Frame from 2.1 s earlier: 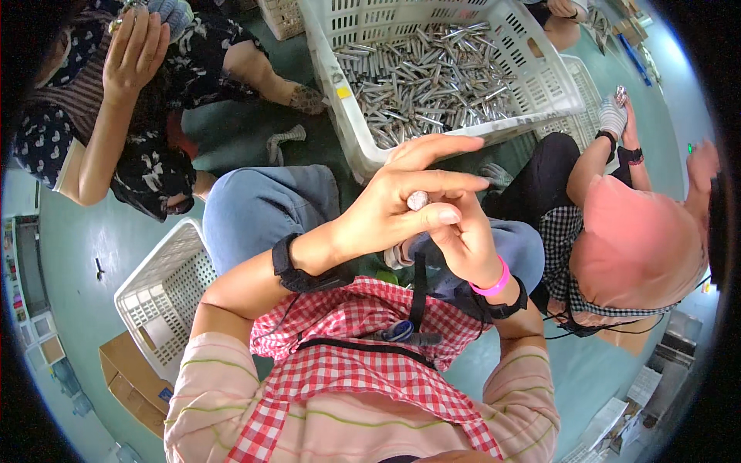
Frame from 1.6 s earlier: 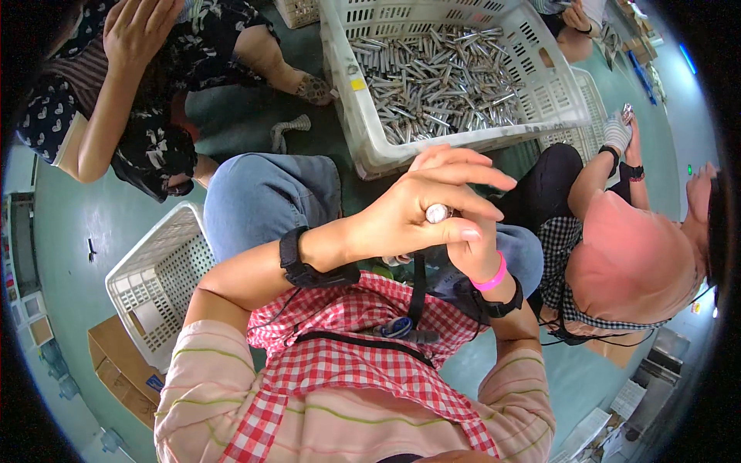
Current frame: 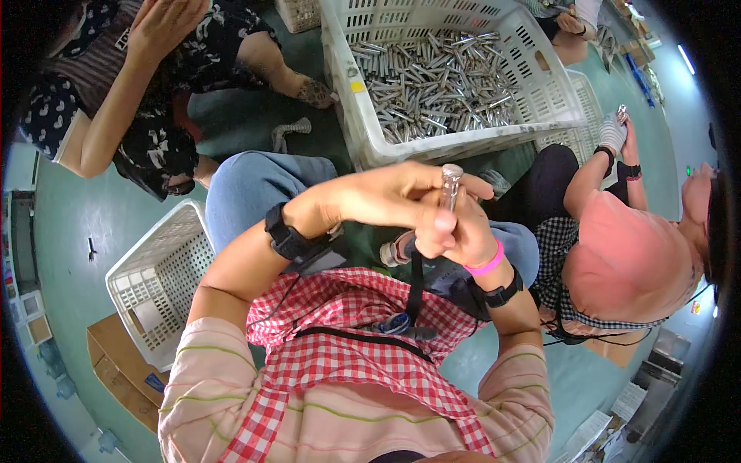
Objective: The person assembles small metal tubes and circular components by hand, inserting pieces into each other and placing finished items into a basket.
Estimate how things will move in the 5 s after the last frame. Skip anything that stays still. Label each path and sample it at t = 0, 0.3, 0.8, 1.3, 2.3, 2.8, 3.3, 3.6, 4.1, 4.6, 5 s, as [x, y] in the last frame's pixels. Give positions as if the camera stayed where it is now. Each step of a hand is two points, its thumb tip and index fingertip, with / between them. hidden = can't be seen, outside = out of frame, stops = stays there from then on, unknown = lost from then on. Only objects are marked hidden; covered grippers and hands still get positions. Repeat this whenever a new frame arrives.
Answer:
capped metal tube: [449, 190] [220, 82] hidden hidden hidden hidden hidden hidden hidden hidden hidden
bunch of open metal tubes: hidden hidden hidden hidden hidden hidden hidden hidden [394, 129] [459, 52] [499, 60]
left hand: [452, 236]/[485, 188] [219, 121]/[284, 107] [220, 275]/[222, 273] [224, 239]/[219, 231] [396, 135]/[441, 160] [450, 59]/[461, 54] [380, 142]/[394, 134] [375, 159]/[379, 153] [400, 118]/[404, 110] [455, 72]/[437, 57] [489, 78]/[489, 79]
right hand: [455, 190]/[435, 226] [470, 181]/[448, 207] [434, 171]/[428, 175] [432, 166]/[410, 155] [415, 214]/[426, 152] [473, 182]/[494, 199] [445, 226]/[442, 206] [436, 237]/[433, 216] [430, 207]/[432, 198] [453, 153]/[449, 141] [530, 89]/[534, 77]

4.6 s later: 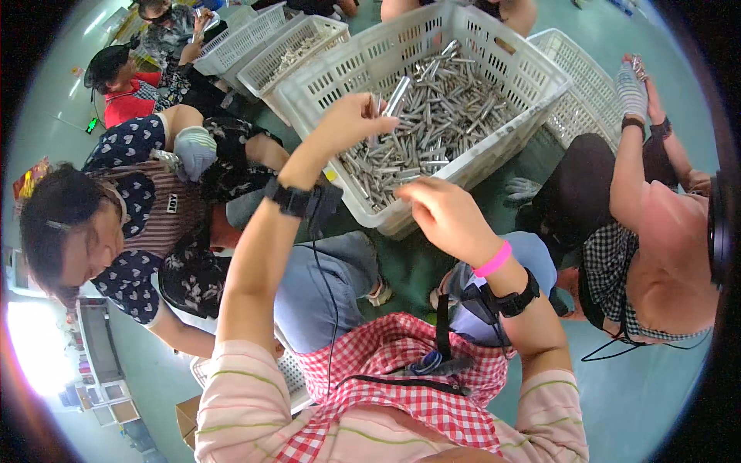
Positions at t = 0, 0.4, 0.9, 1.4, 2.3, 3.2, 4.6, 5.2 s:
bunch of open metal tubes: [391, 104] [398, 105] [393, 153] [353, 128] [359, 144] [374, 147] [367, 154] [380, 166]
metal tube with pale round cap: hidden hidden [428, 120] [438, 140] [412, 153] [422, 164] [417, 163] [418, 157]
left hand: [395, 125]/[378, 119] [394, 132]/[405, 125] [401, 128]/[411, 160] [384, 137]/[388, 140] [386, 152]/[395, 154] [405, 163]/[402, 164] [399, 155]/[404, 148] [410, 169]/[408, 146]
right hand: [415, 207]/[405, 198] [440, 113]/[439, 96] [425, 131]/[431, 130] [426, 151]/[416, 141] [427, 150]/[416, 130] [426, 155]/[419, 167] [428, 138]/[396, 164] [424, 148]/[406, 157]

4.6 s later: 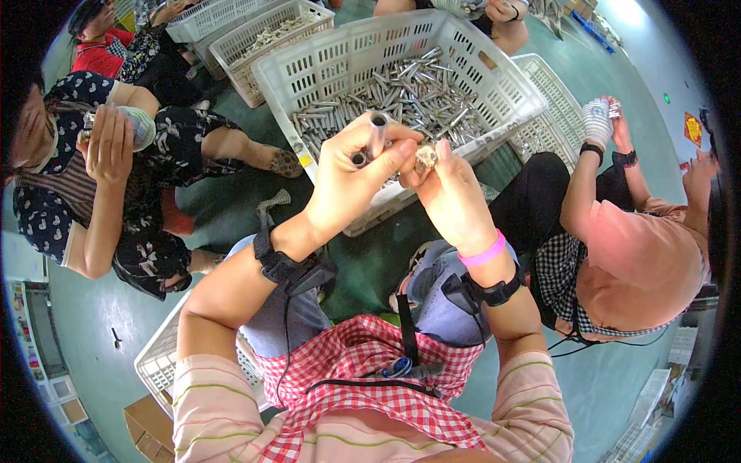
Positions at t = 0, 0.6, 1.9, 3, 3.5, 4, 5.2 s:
bunch of open metal tubes: [370, 142] [380, 157] [375, 165] [375, 163] [379, 162] [379, 161] [394, 184]
metal tube with pale round cap: [425, 160] [424, 155] [417, 160] [412, 167] [415, 165] [424, 168] [443, 164]
left hand: [408, 149]/[411, 143] [412, 165]/[414, 142] [415, 177]/[416, 147] [408, 174]/[411, 154] [411, 179]/[413, 154] [407, 171]/[416, 154] [415, 187]/[435, 158]
right hand: [442, 138]/[402, 158] [438, 147]/[410, 152] [438, 155]/[398, 145] [433, 153]/[388, 159] [433, 142]/[396, 158] [442, 141]/[398, 157] [426, 162]/[419, 169]

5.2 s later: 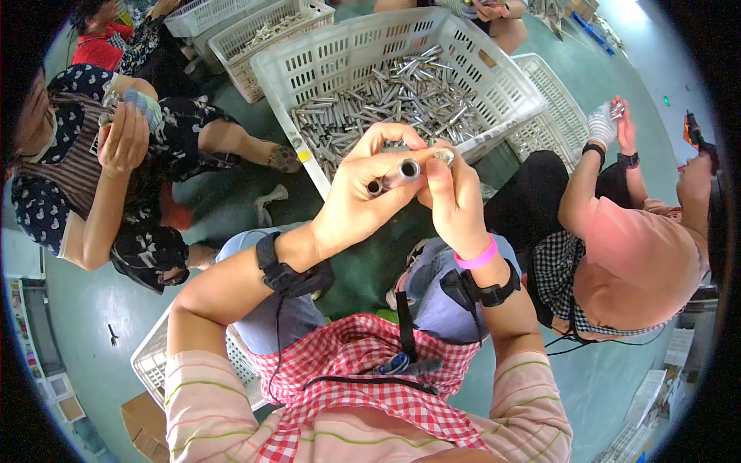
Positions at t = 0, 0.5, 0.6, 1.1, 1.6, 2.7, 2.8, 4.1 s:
bunch of open metal tubes: [394, 177] [402, 180] [387, 164] [377, 156] [378, 143] [390, 190] [389, 194] [388, 162]
metal tube with pale round cap: [443, 159] [447, 153] [462, 149] [445, 167] [432, 161] hidden hidden [418, 211]
left hand: [415, 181]/[436, 152] [413, 184]/[434, 152] [415, 180]/[428, 166] [416, 177]/[387, 178] [420, 173]/[417, 150] [389, 199]/[401, 183] [387, 200]/[401, 183] [401, 191]/[400, 182]
right hand: [427, 156]/[419, 163] [431, 147]/[428, 125] [443, 146]/[442, 129] [424, 162]/[433, 152] [421, 165]/[418, 127] [423, 205]/[417, 223] [421, 205]/[416, 222] [418, 206]/[416, 229]

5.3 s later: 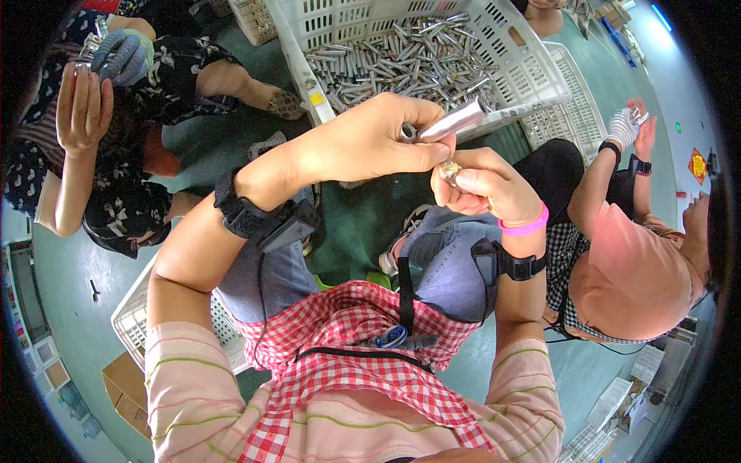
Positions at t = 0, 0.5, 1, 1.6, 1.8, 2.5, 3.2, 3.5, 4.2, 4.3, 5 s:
bunch of open metal tubes: [442, 125] [405, 72] [421, 102] [423, 98] [427, 102] [422, 104] [436, 133] [427, 120] [423, 105] [424, 106] [401, 76]
metal tube with pale round cap: [452, 175] [452, 124] [458, 131] [449, 133] [452, 118] [450, 124] [450, 132] [450, 135] [453, 128] [454, 128] [428, 118]
left hand: [445, 155]/[438, 147] [429, 96]/[434, 87] [450, 133]/[464, 112] [449, 138]/[452, 113] [451, 136]/[449, 114] [440, 136]/[418, 123] [423, 137]/[442, 114] [431, 142]/[439, 119] [446, 144]/[450, 123] [446, 145]/[451, 124] [441, 84]/[452, 85]
right hand: [455, 177]/[446, 201] [455, 134]/[428, 120] [475, 116]/[427, 111] [461, 121]/[434, 123] [478, 121]/[485, 115] [458, 135]/[472, 127] [456, 140]/[466, 132] [458, 145]/[468, 140] [471, 138]/[473, 140] [475, 134]/[473, 138] [441, 125]/[420, 128]

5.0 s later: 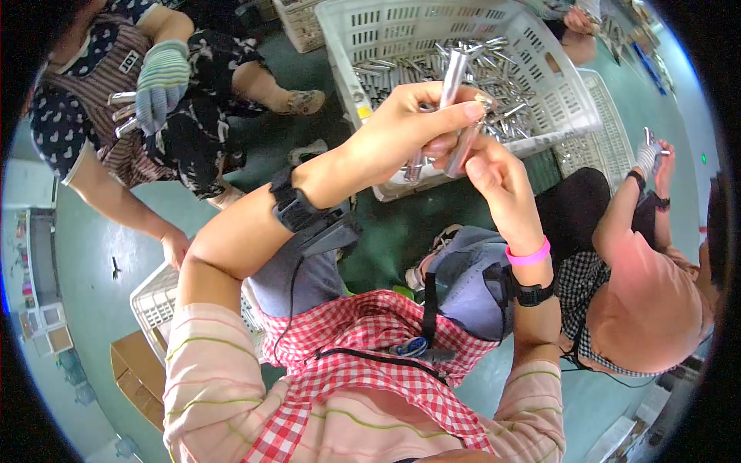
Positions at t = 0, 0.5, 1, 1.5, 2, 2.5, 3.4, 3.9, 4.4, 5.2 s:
bunch of open metal tubes: [445, 98] [431, 91] [429, 86] [445, 121] [453, 129] [451, 120] [455, 142] [463, 149] [434, 89] [426, 82]
metal tube with pale round cap: [467, 139] [464, 136] [464, 139] [484, 163] [489, 161] [489, 172] [484, 179] [493, 174] [466, 138] [423, 147]
left hand: [481, 109]/[490, 109] [470, 117]/[478, 109] [468, 112]/[476, 100] [476, 163]/[477, 139] [482, 175]/[481, 148] [485, 156]/[490, 142] [480, 183]/[481, 164] [482, 200]/[463, 171] [466, 116]/[468, 111] [427, 66]/[427, 71]
right hand: [478, 147]/[458, 149] [462, 154]/[449, 150] [459, 157]/[447, 149] [514, 162]/[463, 178] [514, 149]/[479, 191] [514, 161]/[481, 208] [513, 171]/[472, 209] [519, 167]/[474, 198] [507, 138]/[455, 137] [438, 167]/[432, 147]

